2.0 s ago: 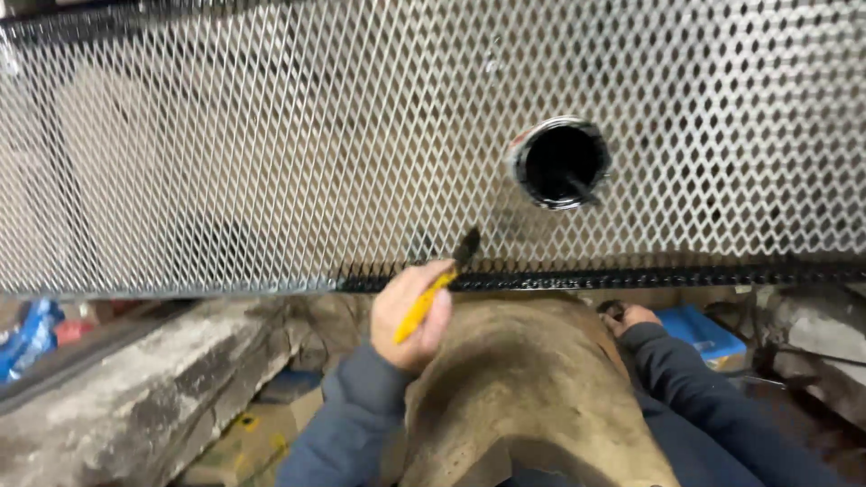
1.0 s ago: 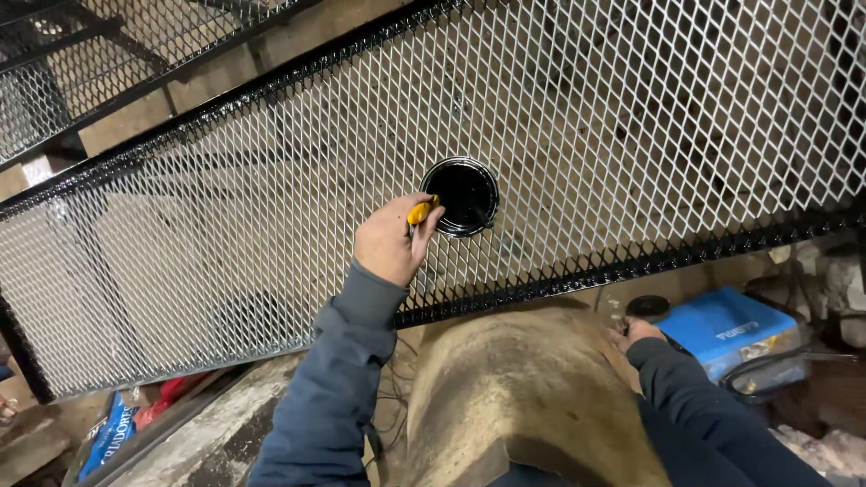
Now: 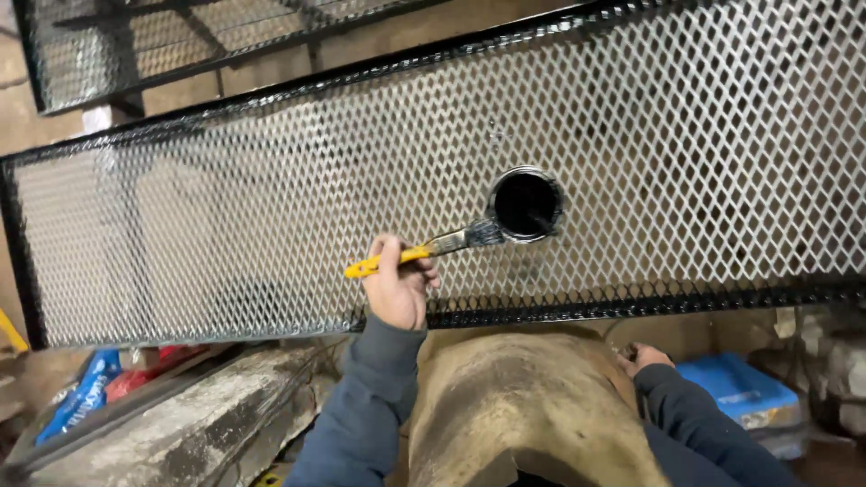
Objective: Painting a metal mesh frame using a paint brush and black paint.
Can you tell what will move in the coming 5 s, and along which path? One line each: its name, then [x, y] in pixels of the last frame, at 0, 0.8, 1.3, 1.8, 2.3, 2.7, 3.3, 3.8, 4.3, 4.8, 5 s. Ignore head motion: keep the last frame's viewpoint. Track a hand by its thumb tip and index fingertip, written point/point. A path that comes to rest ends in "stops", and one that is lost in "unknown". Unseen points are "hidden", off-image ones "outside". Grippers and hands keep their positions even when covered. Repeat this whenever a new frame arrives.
yellow-handled paint brush: [425, 252] [375, 303] [370, 304] [360, 305] [334, 312] [347, 309] [360, 306] [354, 311] [369, 309] [354, 335] [371, 336]
left hand: [390, 242]/[399, 244] [384, 301]/[374, 304] [373, 303]/[361, 311] [366, 301]/[354, 309] [336, 304]/[332, 308] [351, 303]/[346, 309] [364, 301]/[357, 313] [361, 305]/[358, 307] [379, 304]/[374, 308] [362, 329]/[357, 322] [384, 333]/[380, 323]
right hand: [615, 359]/[630, 350] [621, 368]/[624, 355] [619, 370]/[620, 354] [615, 357]/[619, 340] [624, 341]/[619, 332] [613, 341]/[619, 324] [616, 343]/[617, 323] [618, 333]/[616, 319] [616, 324]/[617, 317] [620, 325]/[620, 321] [605, 325]/[610, 315]

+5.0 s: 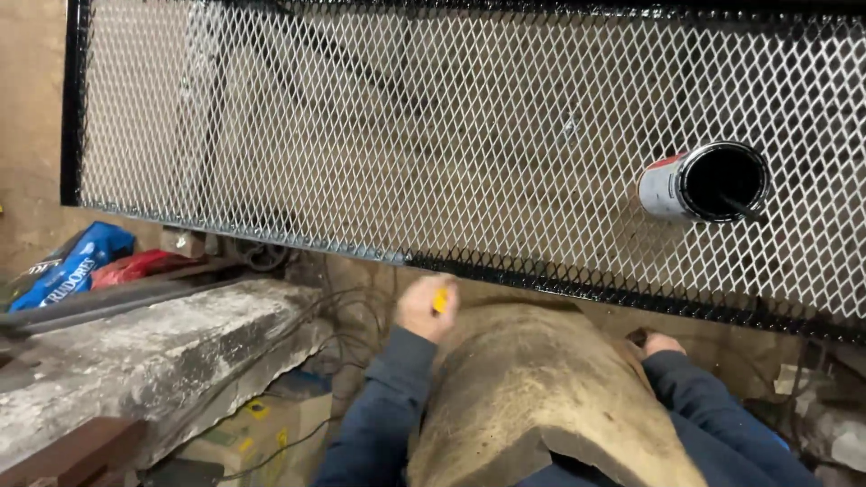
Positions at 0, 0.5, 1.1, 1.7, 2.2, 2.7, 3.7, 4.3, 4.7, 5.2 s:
yellow-handled paint brush: [442, 289] [411, 285] [397, 254] [397, 238] [389, 239] [439, 283] [389, 257] [432, 273] [451, 278] [385, 316]
open can of black paint: [705, 184] [705, 184] [705, 184] [705, 184] [705, 184] [705, 184] [705, 184] [705, 184] [705, 184] [640, 191]
left hand: [457, 290]/[455, 279] [428, 293]/[424, 274] [408, 252]/[404, 246] [409, 234]/[405, 241] [397, 233]/[392, 237] [431, 287]/[430, 267] [391, 249]/[397, 253] [440, 264]/[439, 269] [462, 274]/[458, 262] [391, 307]/[385, 297]
right hand: [633, 340]/[639, 331] [634, 347]/[636, 335] [631, 357]/[635, 352] [630, 364]/[631, 359] [628, 361]/[636, 343] [629, 360]/[632, 351] [628, 366]/[645, 360] [695, 364]/[707, 365] [666, 245]/[759, 206] [609, 219]/[644, 169]

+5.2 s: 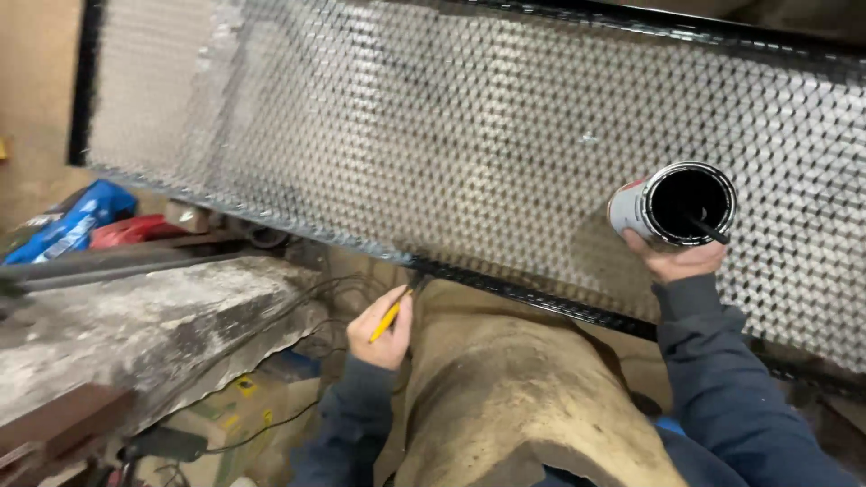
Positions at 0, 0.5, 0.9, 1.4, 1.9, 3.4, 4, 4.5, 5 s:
yellow-handled paint brush: [398, 307] [350, 303] [338, 264] [447, 196] [511, 195] [418, 194] [411, 268] [424, 262] [415, 272]
open can of black paint: [675, 207] [492, 162] [493, 167] [460, 175] stops
left hand: [404, 299]/[399, 288] [352, 299]/[351, 285] [336, 271]/[331, 259] [437, 203]/[433, 183] [517, 202]/[510, 179] [375, 181]/[394, 188] [416, 264]/[407, 260] [432, 260]/[425, 257] [423, 276]/[419, 267]
right hand: [638, 232]/[680, 185] [477, 201]/[508, 144] [481, 206]/[533, 144] [605, 380]/[625, 378] [589, 438]/[595, 446] [604, 402]/[608, 407] [628, 376]/[629, 364] [631, 370]/[628, 357] [625, 361]/[625, 352]

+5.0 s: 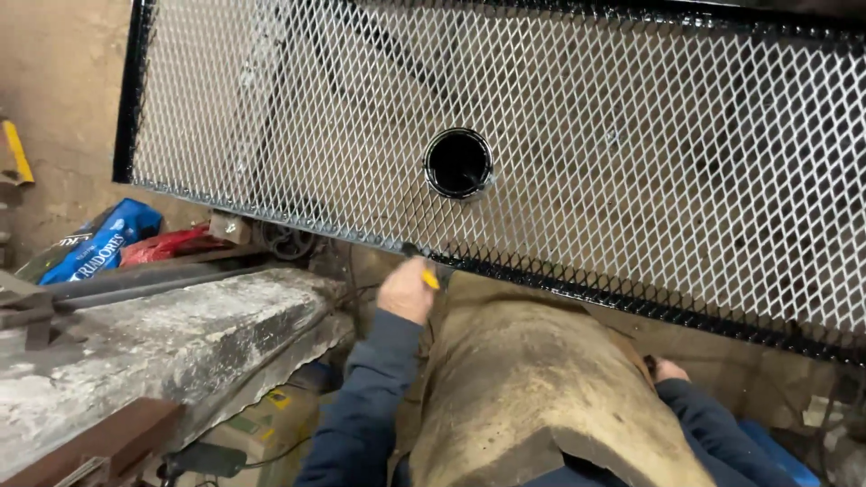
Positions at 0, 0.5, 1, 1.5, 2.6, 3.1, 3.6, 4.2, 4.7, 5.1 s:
yellow-handled paint brush: [422, 268] [461, 285] [433, 253] [451, 249] [458, 171] [446, 171] [361, 250] [405, 236] [408, 249] [432, 271]
left hand: [430, 271]/[426, 262] [464, 284]/[460, 271] [440, 248]/[429, 248] [459, 253]/[447, 252] [465, 173]/[458, 161] [453, 169]/[437, 165] [360, 250]/[358, 241] [414, 233]/[403, 235] [417, 241]/[407, 239] [435, 270]/[430, 261]
right hand: [642, 362]/[642, 353] [644, 361]/[643, 353] [643, 364]/[646, 352] [637, 360]/[636, 349] [641, 385]/[636, 369] [633, 382]/[636, 368] [641, 364]/[643, 354] [641, 368]/[639, 354] [638, 355]/[636, 345] [639, 356]/[635, 348]

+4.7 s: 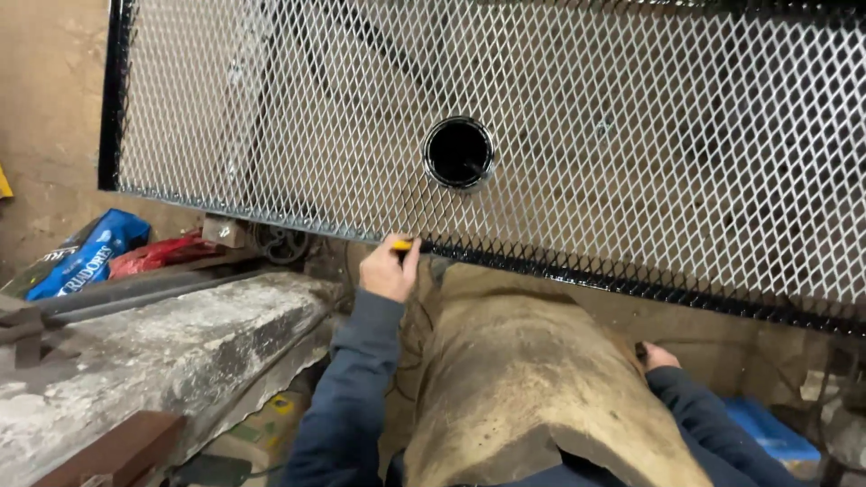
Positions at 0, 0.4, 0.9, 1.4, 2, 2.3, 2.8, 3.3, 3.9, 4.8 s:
yellow-handled paint brush: [409, 248] [433, 268] [419, 259] [438, 234] [430, 231] [431, 229] [464, 277] [472, 275] [454, 266] [420, 212]
left hand: [417, 239]/[407, 237] [437, 268]/[432, 258] [426, 262]/[421, 252] [450, 234]/[436, 235] [440, 230]/[426, 234] [436, 229]/[424, 231] [472, 279]/[467, 267] [464, 281]/[467, 265] [465, 268]/[466, 262] [432, 211]/[422, 216]
right hand: [640, 344]/[638, 334] [641, 345]/[637, 337] [645, 345]/[646, 337] [639, 349]/[642, 339] [632, 346]/[636, 337] [633, 343]/[637, 336] [634, 344]/[631, 331] [631, 345]/[631, 335] [633, 356]/[624, 344] [626, 375]/[617, 358]

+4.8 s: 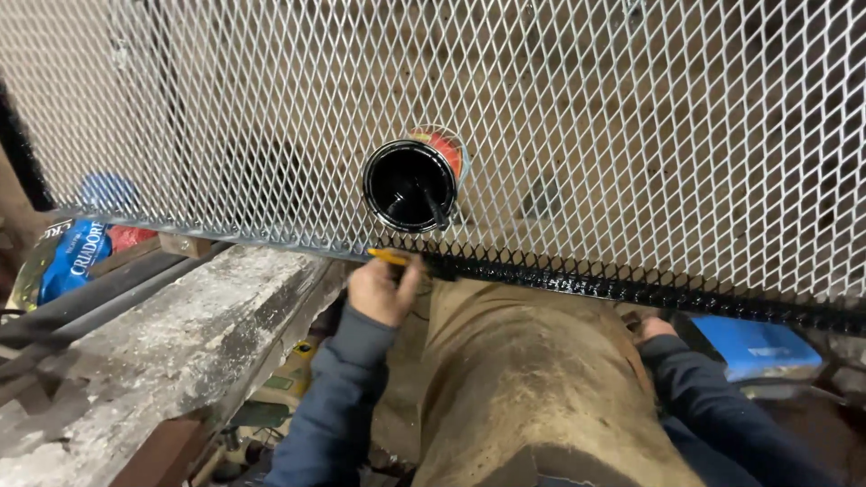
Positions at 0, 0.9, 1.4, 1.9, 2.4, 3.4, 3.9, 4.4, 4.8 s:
yellow-handled paint brush: [402, 261] [494, 276] [439, 264] [371, 249] [366, 247] [437, 301] [308, 317] [416, 216] [421, 208]
left hand: [416, 259]/[406, 262] [508, 273]/[495, 270] [447, 261]/[442, 260] [381, 246]/[376, 246] [369, 246]/[361, 245] [446, 306]/[444, 289] [304, 324]/[296, 297] [425, 222]/[405, 200] [429, 214]/[411, 195]
right hand: [633, 335]/[624, 316] [624, 335]/[621, 320] [620, 337]/[617, 325] [629, 334]/[625, 321] [634, 332]/[628, 319] [631, 313]/[632, 301] [637, 309]/[645, 295] [630, 323]/[640, 306] [628, 326]/[632, 311]

